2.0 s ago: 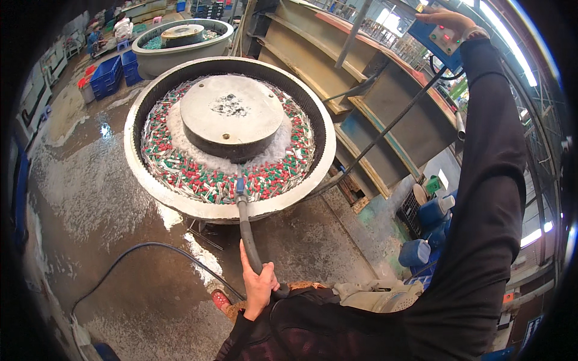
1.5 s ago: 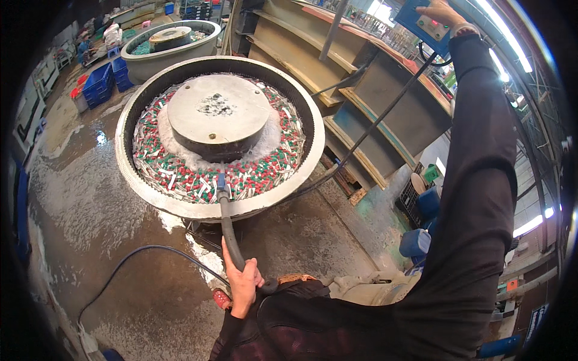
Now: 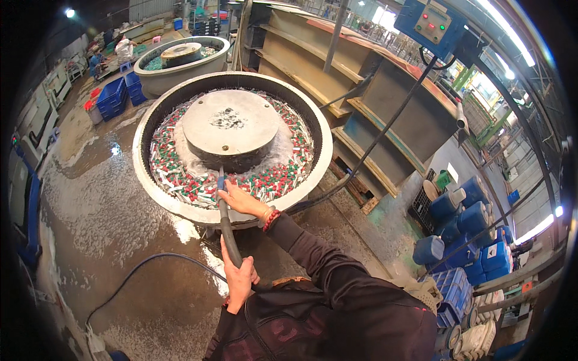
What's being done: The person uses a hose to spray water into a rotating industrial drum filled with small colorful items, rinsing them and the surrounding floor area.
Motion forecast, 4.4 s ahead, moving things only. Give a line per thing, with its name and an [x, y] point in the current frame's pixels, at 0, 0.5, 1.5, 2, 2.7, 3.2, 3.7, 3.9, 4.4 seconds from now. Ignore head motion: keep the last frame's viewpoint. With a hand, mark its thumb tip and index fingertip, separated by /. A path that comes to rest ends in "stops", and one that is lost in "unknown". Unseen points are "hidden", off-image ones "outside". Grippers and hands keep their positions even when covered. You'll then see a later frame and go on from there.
black hose with blue valve nozzle: [227, 229] [230, 234] [248, 229] [215, 236] [263, 225] [240, 225] [249, 215] [253, 215] [260, 217]
left hand: [251, 260]/[222, 239] [248, 262]/[223, 239] [263, 265]/[239, 241] [247, 270]/[215, 249] [269, 264]/[254, 236] [256, 260]/[236, 234] [259, 249]/[241, 224] [262, 250]/[243, 224] [273, 252]/[255, 226]
right hand: [220, 193]/[228, 182] [202, 189]/[215, 176] [233, 185]/[234, 185] [196, 191]/[197, 192] [265, 179]/[267, 178] [243, 181]/[246, 181] [275, 180]/[267, 179] [272, 179]/[265, 178] [282, 174]/[281, 175]

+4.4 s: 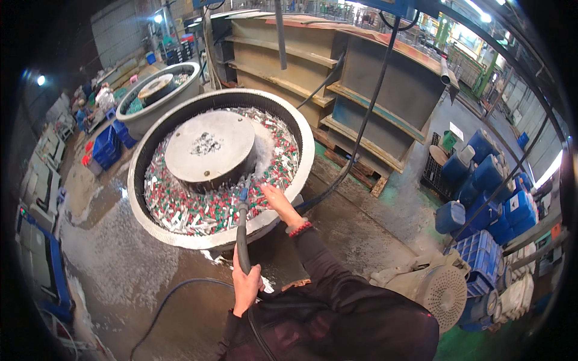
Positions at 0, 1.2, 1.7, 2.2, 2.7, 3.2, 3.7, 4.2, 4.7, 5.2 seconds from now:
black hose with blue valve nozzle: [242, 236] [276, 230] [253, 246] [196, 270] [171, 293] [198, 288] [239, 262] [235, 257] [206, 277] [170, 293]
left hand: [260, 268]/[240, 246] [296, 268]/[270, 245] [275, 277]/[243, 261] [212, 307]/[186, 289] [183, 330]/[160, 311] [205, 328]/[189, 304] [241, 299]/[232, 278] [252, 294]/[229, 274] [224, 316]/[199, 295] [189, 330]/[169, 309]
right hand: [262, 186]/[265, 186] [263, 188]/[262, 190] [234, 208]/[235, 209] [177, 227]/[179, 229] [156, 244]/[159, 244] [192, 241]/[195, 240] [236, 212]/[239, 206] [214, 209]/[216, 209] [188, 229]/[190, 224] [149, 248]/[152, 242]

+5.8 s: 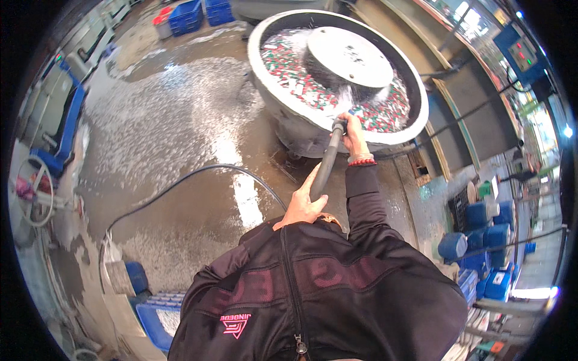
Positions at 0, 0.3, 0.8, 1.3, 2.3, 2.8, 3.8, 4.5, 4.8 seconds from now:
black hose with blue valve nozzle: [329, 158] [365, 161] [381, 150] [393, 149] [359, 151] [299, 144] [297, 143] [361, 158] [369, 160]
left hand: [324, 197]/[319, 163] [358, 195]/[359, 163] [382, 186]/[377, 158] [397, 180]/[392, 153] [370, 186]/[359, 163] [301, 188]/[290, 162] [299, 182]/[289, 156] [364, 193]/[358, 170] [367, 198]/[361, 178]
right hand: [343, 114]/[340, 116] [381, 125]/[379, 126] [387, 114]/[387, 113] [395, 116]/[394, 114] [358, 112]/[354, 113] [300, 93]/[298, 93] [299, 100]/[298, 101] [370, 118]/[370, 114] [387, 136]/[380, 119]

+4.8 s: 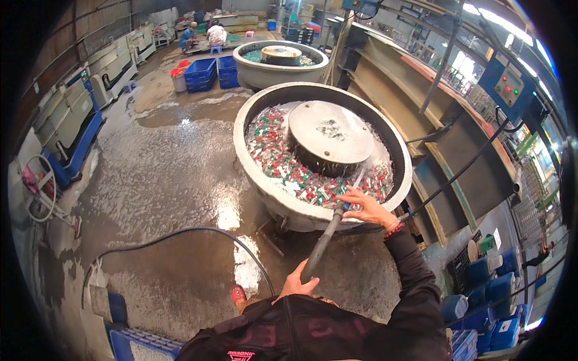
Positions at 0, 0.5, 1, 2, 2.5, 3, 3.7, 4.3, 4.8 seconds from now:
black hose with blue valve nozzle: [322, 242] [321, 241] [230, 214] [153, 234] [164, 231] [190, 217] [235, 218] [249, 220] [254, 222]
left hand: [317, 279]/[313, 260] [316, 277]/[308, 253] [240, 252]/[230, 231] [171, 252]/[164, 241] [181, 251]/[173, 238] [207, 244]/[200, 230] [252, 249]/[241, 231] [264, 256]/[255, 236] [267, 259]/[258, 237]
right hand: [345, 217]/[339, 200] [331, 194]/[343, 198] [320, 242]/[327, 237] [287, 272]/[286, 273] [301, 297]/[302, 300] [311, 295]/[310, 300] [327, 294]/[325, 296] [329, 297]/[328, 299] [330, 300]/[329, 301]

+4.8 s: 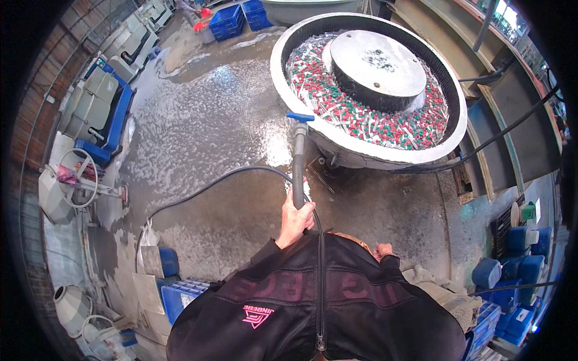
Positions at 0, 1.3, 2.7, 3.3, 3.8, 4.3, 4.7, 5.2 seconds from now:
black hose with blue valve nozzle: [298, 165] [289, 170] [325, 171] [342, 184] [305, 180] [264, 157] [262, 131] [338, 157]
left hand: [313, 206]/[303, 181] [299, 212]/[283, 175] [312, 214]/[313, 181] [328, 224]/[325, 194] [295, 225]/[291, 193] [270, 206]/[260, 169] [269, 176]/[260, 143] [329, 201]/[327, 165]
right hand: [377, 246]/[376, 248] [361, 213]/[362, 214] [361, 243]/[360, 247] [361, 129]/[371, 121] [329, 100]/[329, 117] [355, 115]/[349, 103] [400, 202]/[397, 194] [403, 190]/[399, 184]

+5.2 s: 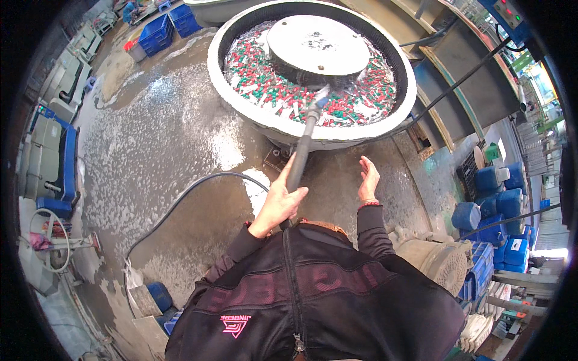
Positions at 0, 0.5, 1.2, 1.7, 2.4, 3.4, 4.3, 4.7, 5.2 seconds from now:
black hose with blue valve nozzle: [303, 147] [367, 133] [356, 143] [252, 130] [210, 120] [267, 124] [289, 104] [279, 107] [244, 93]
left hand: [307, 192]/[294, 157] [370, 172]/[359, 138] [369, 190]/[349, 155] [263, 183]/[240, 152] [199, 169]/[197, 149] [242, 169]/[244, 155] [304, 150]/[298, 143] [289, 144]/[284, 139] [237, 126]/[235, 122]
right hand: [370, 162]/[363, 156] [406, 164]/[400, 159] [334, 94]/[330, 99] [242, 81]/[243, 82] [218, 71]/[222, 72] [291, 81]/[293, 82] [278, 58]/[278, 60] [275, 69]/[274, 72] [253, 56]/[253, 59]

